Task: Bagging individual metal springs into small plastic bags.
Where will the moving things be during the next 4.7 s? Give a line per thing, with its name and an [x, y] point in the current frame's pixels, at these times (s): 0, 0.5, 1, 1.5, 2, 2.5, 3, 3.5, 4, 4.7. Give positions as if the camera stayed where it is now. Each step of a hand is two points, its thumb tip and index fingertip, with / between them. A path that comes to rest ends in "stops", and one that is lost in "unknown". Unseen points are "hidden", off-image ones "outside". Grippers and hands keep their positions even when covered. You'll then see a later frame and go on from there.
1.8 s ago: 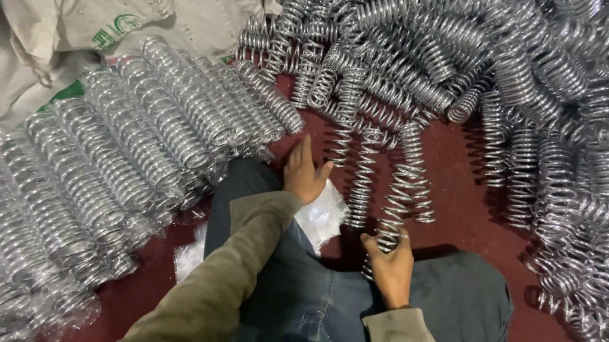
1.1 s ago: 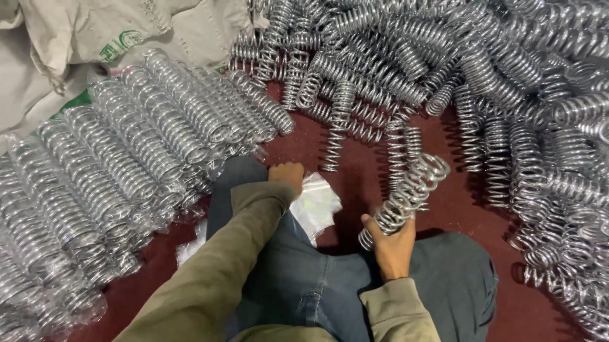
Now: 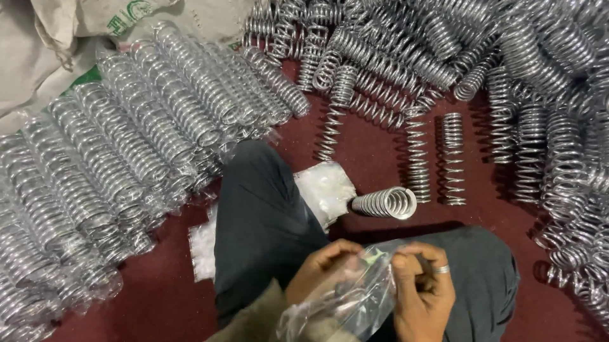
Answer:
chrome coil spring: [385, 203] [385, 203] [385, 203] [379, 201] [378, 204] [385, 201] [377, 216] [383, 250] [372, 231] outside
clear plastic bag: [344, 294] [340, 278] [376, 244] [352, 212] [392, 193] [392, 196] [377, 210] [383, 251] [372, 231] outside
left hand: [356, 262]/[363, 256] [357, 217]/[355, 249] [389, 190]/[385, 200] [361, 194]/[358, 198] [353, 191]/[349, 195] [371, 217]/[374, 191] [372, 233]/[371, 198] [423, 259]/[413, 255] [346, 253]/[331, 237] outside
right hand: [398, 256]/[401, 256] [387, 252]/[386, 261] [424, 200]/[418, 201] [388, 194]/[388, 202] [386, 200]/[386, 202] [374, 226]/[378, 213] [403, 207]/[393, 197] [400, 254]/[422, 228] [397, 262]/[382, 229] [376, 254]/[365, 237]

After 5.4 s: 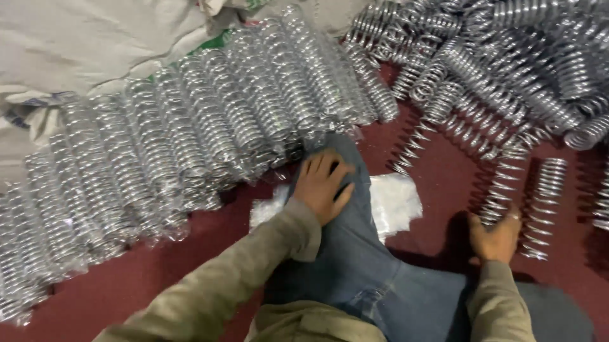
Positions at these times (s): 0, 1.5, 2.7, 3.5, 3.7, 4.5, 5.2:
chrome coil spring: [502, 190] [473, 240] [473, 240] [473, 234] [461, 230] [446, 220] [444, 231]
clear plastic bag: hidden outside outside [466, 250] [446, 246] [443, 204] [446, 229]
left hand: [351, 182]/[354, 167] [454, 294]/[474, 307] [450, 290]/[446, 309] [479, 209]/[470, 222] [446, 210]/[443, 217] [401, 217]/[399, 206] [434, 247]/[434, 214]
right hand: [470, 214]/[504, 206] [513, 313]/[501, 314] [490, 306]/[479, 317] [508, 232]/[500, 230] [481, 228]/[472, 224] [462, 227]/[465, 217] [440, 258]/[445, 241]

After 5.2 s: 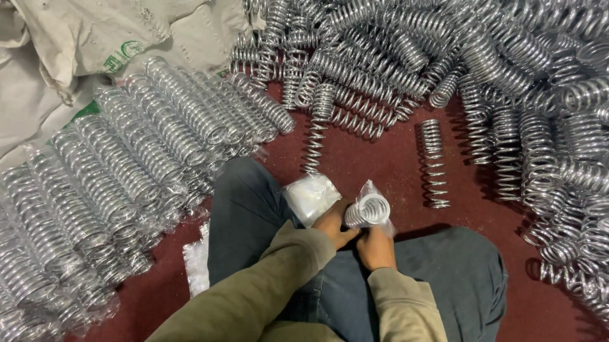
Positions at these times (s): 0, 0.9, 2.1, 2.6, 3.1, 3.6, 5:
chrome coil spring: [367, 212] [356, 233] [359, 258] [202, 207] [88, 159] [89, 164] [89, 164]
chrome coil spring: [434, 163] [434, 163] [434, 163] [434, 163] [434, 163] [416, 167] [378, 208]
clear plastic bag: [369, 209] [357, 233] [359, 258] [201, 207] [87, 159] [89, 164] [89, 164]
left hand: [360, 228]/[353, 200] [369, 246]/[363, 208] [386, 285]/[373, 234] [227, 221]/[197, 183] [122, 163]/[55, 158] [277, 193]/[276, 180] [360, 241]/[368, 239]
right hand: [372, 237]/[372, 220] [368, 215]/[363, 207] [384, 262]/[372, 240] [272, 304]/[265, 251] [382, 245]/[390, 216] [398, 203]/[424, 186] [404, 236]/[399, 241]

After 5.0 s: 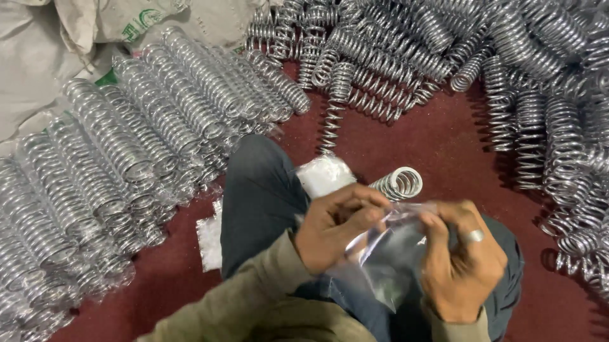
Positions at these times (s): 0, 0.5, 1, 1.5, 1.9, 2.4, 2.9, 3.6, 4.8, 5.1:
chrome coil spring: [395, 185] [395, 185] [395, 185] [393, 184] [395, 180] [393, 179] [392, 185] [390, 189] [373, 216] [383, 217]
clear plastic bag: [385, 252] [386, 291] [385, 233] [390, 188] [396, 183] [395, 178] [421, 150] [407, 176] [376, 215] [382, 216]
left hand: [379, 213]/[386, 212] [386, 252]/[387, 275] [392, 171]/[388, 183] [371, 173]/[372, 181] [369, 175]/[367, 179] [362, 173]/[361, 176] [366, 173]/[364, 181] [351, 196]/[348, 188] [396, 219]/[400, 203] [412, 226]/[413, 226]
right hand: [426, 208]/[420, 213] [413, 254]/[418, 267] [426, 184]/[425, 185] [401, 185]/[397, 184] [398, 191]/[397, 180] [403, 189]/[405, 175] [469, 148]/[469, 166] [475, 172]/[460, 179] [386, 214]/[384, 212] [408, 228]/[424, 213]

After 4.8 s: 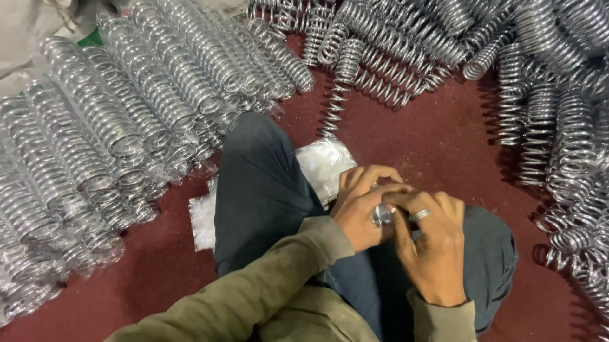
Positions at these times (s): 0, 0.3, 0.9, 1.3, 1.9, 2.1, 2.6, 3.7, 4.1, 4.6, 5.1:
chrome coil spring: [379, 211] [387, 212] [327, 183] [127, 96] [119, 89] [119, 86] [117, 78] stops
clear plastic bag: [383, 211] [387, 212] [327, 178] [127, 96] [119, 89] [119, 87] [117, 78] stops
left hand: [399, 214]/[404, 197] [415, 222]/[415, 222] [310, 196]/[348, 191] [187, 160]/[166, 114] [177, 130]/[167, 120] [173, 127]/[165, 118] [287, 136]/[284, 123] [417, 159]/[411, 180] [415, 152]/[412, 173] [402, 150]/[393, 173] [320, 158]/[314, 149]
right hand: [392, 209]/[389, 207] [411, 223]/[429, 210] [392, 238]/[413, 217] [386, 236]/[394, 231] [306, 175]/[304, 168] [306, 174]/[304, 168] [312, 176]/[315, 175] [441, 191]/[439, 190] [440, 176]/[438, 176] [438, 178]/[439, 178] [443, 200]/[446, 199]

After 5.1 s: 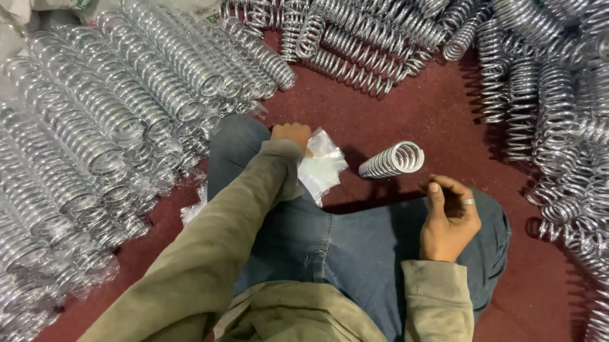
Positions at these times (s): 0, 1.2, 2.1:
clear plastic bag: [319, 157] [357, 284] [410, 196]
left hand: [309, 150]/[302, 141] [377, 244]/[376, 226] [399, 142]/[398, 149]
right hand: [432, 180]/[436, 179] [397, 230]/[400, 226] [435, 150]/[431, 154]

